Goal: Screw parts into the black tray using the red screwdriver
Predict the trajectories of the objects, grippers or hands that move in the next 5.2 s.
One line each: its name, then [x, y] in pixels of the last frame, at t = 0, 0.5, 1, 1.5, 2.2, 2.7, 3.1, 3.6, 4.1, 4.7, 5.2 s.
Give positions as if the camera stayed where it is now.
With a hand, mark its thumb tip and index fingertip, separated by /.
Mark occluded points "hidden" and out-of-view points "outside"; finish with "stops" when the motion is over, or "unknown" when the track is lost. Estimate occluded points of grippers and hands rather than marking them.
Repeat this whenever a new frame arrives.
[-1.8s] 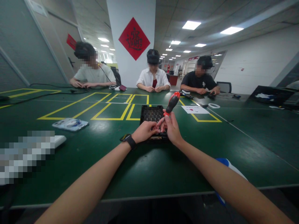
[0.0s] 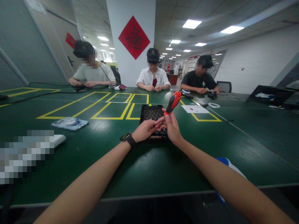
red and black screwdriver: [171, 107] [173, 108] [173, 108] [172, 106] [173, 106] [176, 111] [168, 118] [175, 116] [175, 116] [178, 114] [175, 115]
left hand: [158, 128]/[158, 130] [159, 129]/[160, 130] [160, 130]/[160, 127] [160, 129]/[159, 127] [160, 129]/[159, 129] [143, 119]/[142, 118] [142, 121]/[143, 120] [139, 121]/[142, 121] [152, 122]/[152, 122] [150, 121]/[153, 121] [151, 122]/[153, 124]
right hand: [168, 116]/[163, 110] [170, 114]/[165, 110] [169, 115]/[164, 109] [169, 114]/[166, 108] [170, 113]/[166, 108] [168, 113]/[166, 112] [161, 122]/[159, 120] [168, 115]/[166, 116] [169, 115]/[167, 118] [171, 113]/[169, 115] [167, 116]/[166, 116]

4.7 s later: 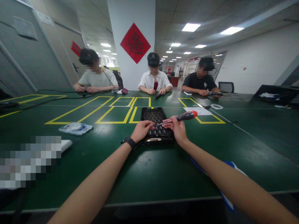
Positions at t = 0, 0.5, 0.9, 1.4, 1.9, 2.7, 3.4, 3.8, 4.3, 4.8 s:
red and black screwdriver: [181, 118] [178, 118] [177, 119] [177, 120] [170, 128] [185, 116] [181, 116] [181, 116] [183, 116] [187, 117]
left hand: [153, 124]/[156, 125] [154, 126]/[156, 127] [154, 126]/[156, 128] [153, 126]/[156, 128] [153, 126]/[156, 129] [156, 122]/[158, 129] [159, 124]/[160, 135] [160, 125]/[161, 137] stops
right hand: [174, 117]/[172, 119] [170, 120]/[169, 119] [169, 120]/[168, 120] [169, 121]/[168, 120] [161, 131]/[158, 129] [179, 119]/[173, 121] [176, 119]/[171, 122] [175, 119]/[171, 123] [179, 118]/[173, 121] [184, 117]/[178, 120]

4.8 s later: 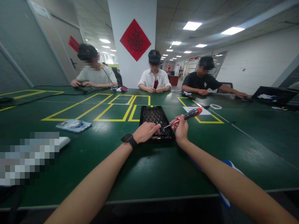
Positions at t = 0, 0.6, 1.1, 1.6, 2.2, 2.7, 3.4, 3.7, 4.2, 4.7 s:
red and black screwdriver: [187, 116] [176, 109] [175, 109] [174, 108] stops
left hand: [160, 126]/[160, 135] [165, 133]/[161, 131] [165, 132]/[163, 132] [163, 131]/[164, 130] [163, 130]/[163, 131] [162, 130]/[163, 132] [163, 131]/[163, 131] [163, 132]/[161, 132] [165, 132]/[162, 132] [165, 131]/[164, 132]
right hand: [184, 116]/[177, 119] [174, 111]/[169, 114] [172, 115]/[168, 115] stops

